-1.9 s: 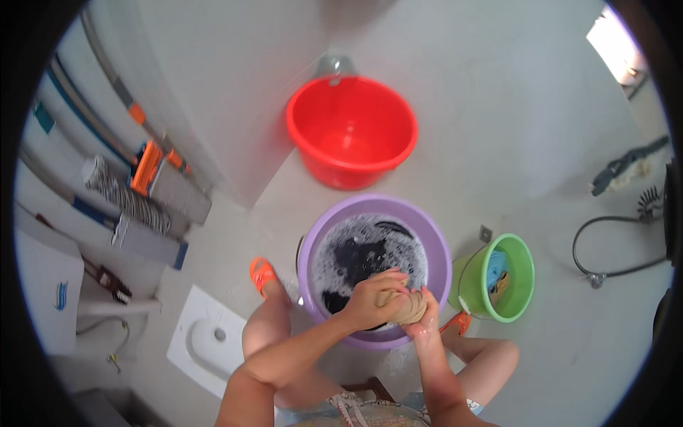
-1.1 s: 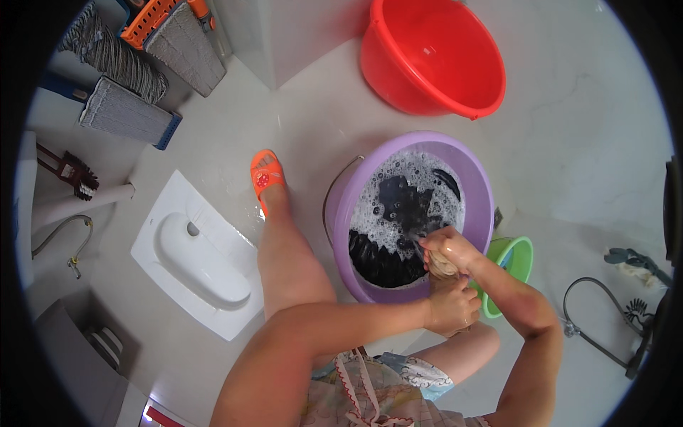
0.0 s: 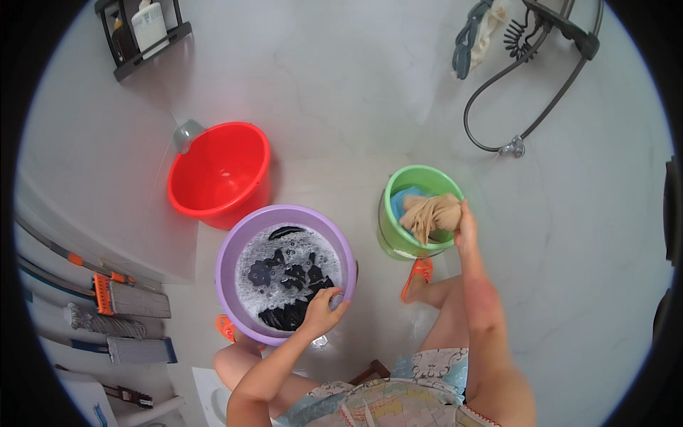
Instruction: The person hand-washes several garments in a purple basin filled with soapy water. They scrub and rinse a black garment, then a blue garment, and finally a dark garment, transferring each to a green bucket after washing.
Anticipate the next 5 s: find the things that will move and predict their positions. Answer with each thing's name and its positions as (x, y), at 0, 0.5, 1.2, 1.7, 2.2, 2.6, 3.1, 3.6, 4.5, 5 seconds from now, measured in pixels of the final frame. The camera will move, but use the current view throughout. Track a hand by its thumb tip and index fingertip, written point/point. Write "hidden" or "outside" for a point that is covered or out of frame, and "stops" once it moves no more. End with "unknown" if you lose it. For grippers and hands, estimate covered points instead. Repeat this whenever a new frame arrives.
left hand: (347, 303)/(340, 290) (265, 294)/(258, 287) (245, 288)/(229, 277) (244, 287)/(228, 277) (241, 288)/(227, 278) (238, 290)/(224, 280) (234, 291)/(222, 281) (232, 291)/(221, 281) (236, 289)/(223, 279) (240, 288)/(227, 278)
right hand: (462, 198)/(453, 199) (301, 299)/(297, 292) (280, 410)/(266, 406) (290, 422)/(278, 409) (286, 423)/(280, 407) outside/(282, 419) (279, 424)/(279, 406) outside/(286, 422) (291, 424)/(279, 398) outside/(285, 417)

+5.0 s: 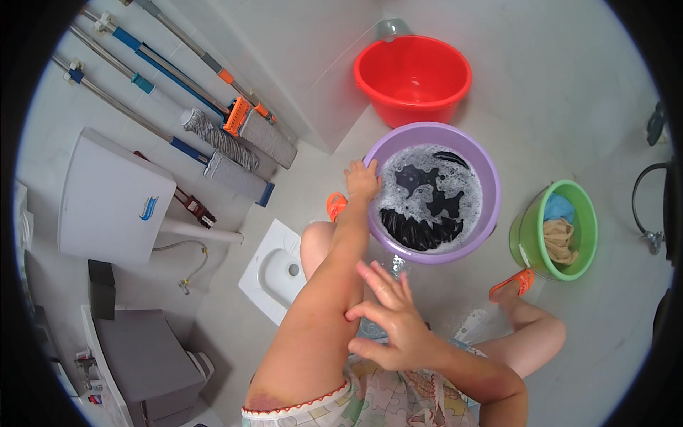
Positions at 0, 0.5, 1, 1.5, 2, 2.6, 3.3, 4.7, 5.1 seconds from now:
black garment: (424, 219) (424, 219) (424, 219) (424, 219) (424, 219) (424, 219) (432, 216) (515, 134) (455, 174)
left hand: (379, 179)/(374, 164) (380, 178)/(374, 164) (380, 179)/(374, 164) (379, 178)/(374, 165) (379, 178)/(374, 164) (380, 178)/(375, 165) (425, 242)/(430, 228) (419, 160)/(426, 171) (417, 166)/(423, 175)
right hand: (347, 335)/(351, 306) (353, 319)/(360, 292) (349, 341)/(349, 312) (348, 329)/(355, 301) (348, 339)/(350, 311) (345, 346)/(349, 315) (417, 256)/(427, 229) (584, 42)/(564, 19) (492, 150)/(489, 137)

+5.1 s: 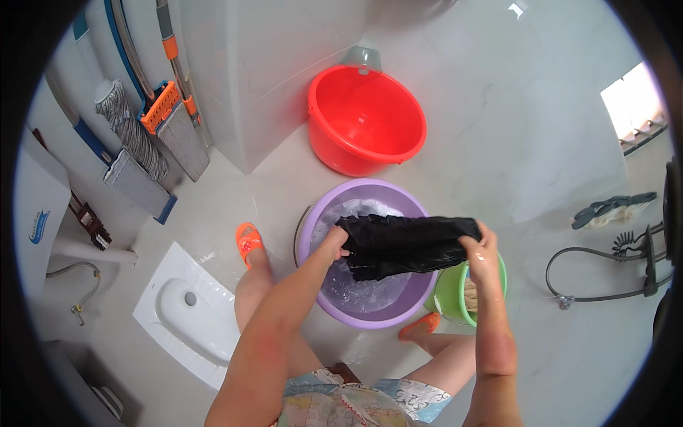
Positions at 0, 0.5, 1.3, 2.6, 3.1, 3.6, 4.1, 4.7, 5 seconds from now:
black garment: (406, 244) (379, 256) (391, 249) (371, 248) (401, 252) (399, 250) (386, 259) (398, 262) (408, 272)
left hand: (356, 219)/(356, 226) (365, 271)/(354, 237) (359, 214)/(378, 231) (367, 255)/(349, 258) (350, 221)/(363, 235) (360, 215)/(377, 224) (372, 224)/(372, 222) (356, 250)/(352, 233) (370, 249)/(369, 225)
right hand: (461, 239)/(460, 225) (361, 284)/(370, 254) (377, 264)/(381, 256) (351, 273)/(358, 262) (373, 263)/(376, 248) (359, 222)/(366, 227) (392, 288)/(398, 273) (469, 257)/(464, 261) (476, 252)/(469, 260)

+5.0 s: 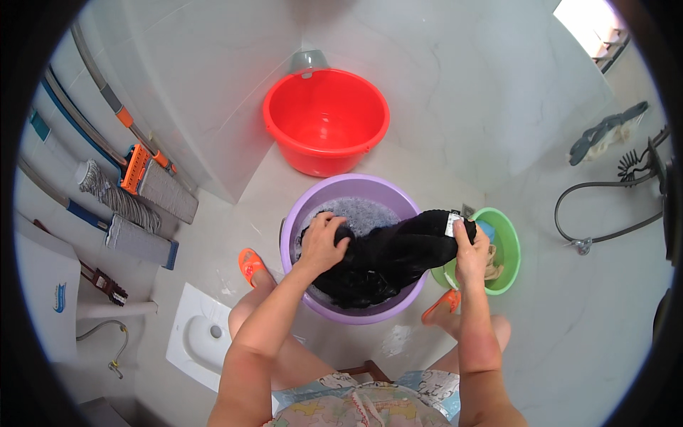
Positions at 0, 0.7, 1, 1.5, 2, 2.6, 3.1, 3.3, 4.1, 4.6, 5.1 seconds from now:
black garment: (384, 259) (374, 270) (363, 268) (350, 259) (343, 273) (359, 246) (373, 264) (396, 246) (399, 269) (341, 256) (337, 275)
left hand: (351, 245)/(344, 222) (347, 250)/(355, 232) (310, 233)/(328, 229) (332, 279)/(336, 252) (338, 283)/(339, 274) (303, 221)/(320, 214) (335, 253)/(330, 225) (366, 194)/(365, 177) (414, 210)/(401, 185) (328, 266)/(324, 248) (336, 282)/(327, 281)
right hand: (457, 220)/(452, 231) (450, 238)/(457, 233) (433, 259)/(437, 253) (375, 280)/(367, 251) (356, 275)/(360, 263) (413, 222)/(399, 216) (411, 246)/(415, 241) (447, 187)/(434, 180) (398, 217)/(388, 192) (344, 297)/(351, 256) (348, 280)/(355, 264)

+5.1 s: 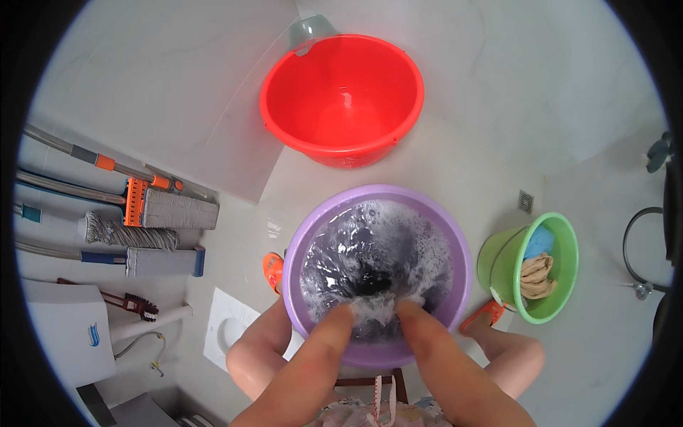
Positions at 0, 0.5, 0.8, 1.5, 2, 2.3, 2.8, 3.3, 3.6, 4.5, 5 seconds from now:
black garment: (370, 281) (375, 283) (421, 379) (389, 279) (393, 265) (401, 289) (388, 279) (392, 265) (376, 285) (396, 287) (362, 330)
left hand: (367, 290)/(359, 286) (381, 283)/(370, 250) (547, 308)/(542, 240) (285, 277)/(266, 229) (365, 293)/(361, 256) (373, 285)/(360, 270) (342, 256)/(337, 259) (330, 248)/(364, 251) (339, 265)/(342, 260) (365, 265)/(357, 269) (348, 282)/(383, 270)
right hand: (382, 286)/(391, 267) (387, 301)/(393, 264) (396, 320)/(439, 237) (424, 242)/(423, 224) (388, 289)/(393, 271) (391, 288)/(393, 275) (410, 272)/(403, 255) (439, 420)/(466, 350) (416, 292)/(402, 267) (408, 278)/(410, 268) (394, 384)/(366, 379)

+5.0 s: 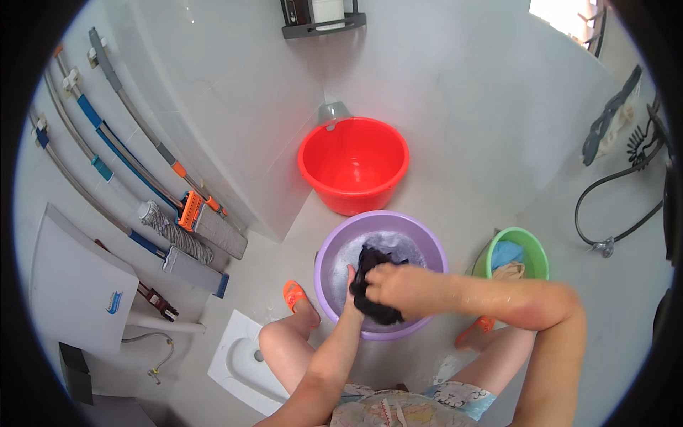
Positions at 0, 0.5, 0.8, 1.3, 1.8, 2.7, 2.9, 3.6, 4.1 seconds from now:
black garment: (372, 285) (401, 266) (396, 274) (396, 275) (381, 270) (374, 272) (364, 277) (389, 266) (402, 271)
left hand: (361, 267)/(384, 259) (363, 257)/(377, 251) (376, 267)/(387, 267) (388, 281)/(396, 266) (368, 253)/(386, 250) (359, 247)/(374, 245) (373, 252)/(386, 249) (364, 244)/(379, 240) (393, 278)/(392, 251)
right hand: (398, 305)/(379, 296) (431, 269)/(428, 251) (423, 257)/(415, 266) (401, 291)/(396, 298) (392, 286)/(385, 292) (385, 308)/(392, 279) (365, 328)/(362, 303) (450, 269)/(426, 260) (430, 264)/(411, 267)

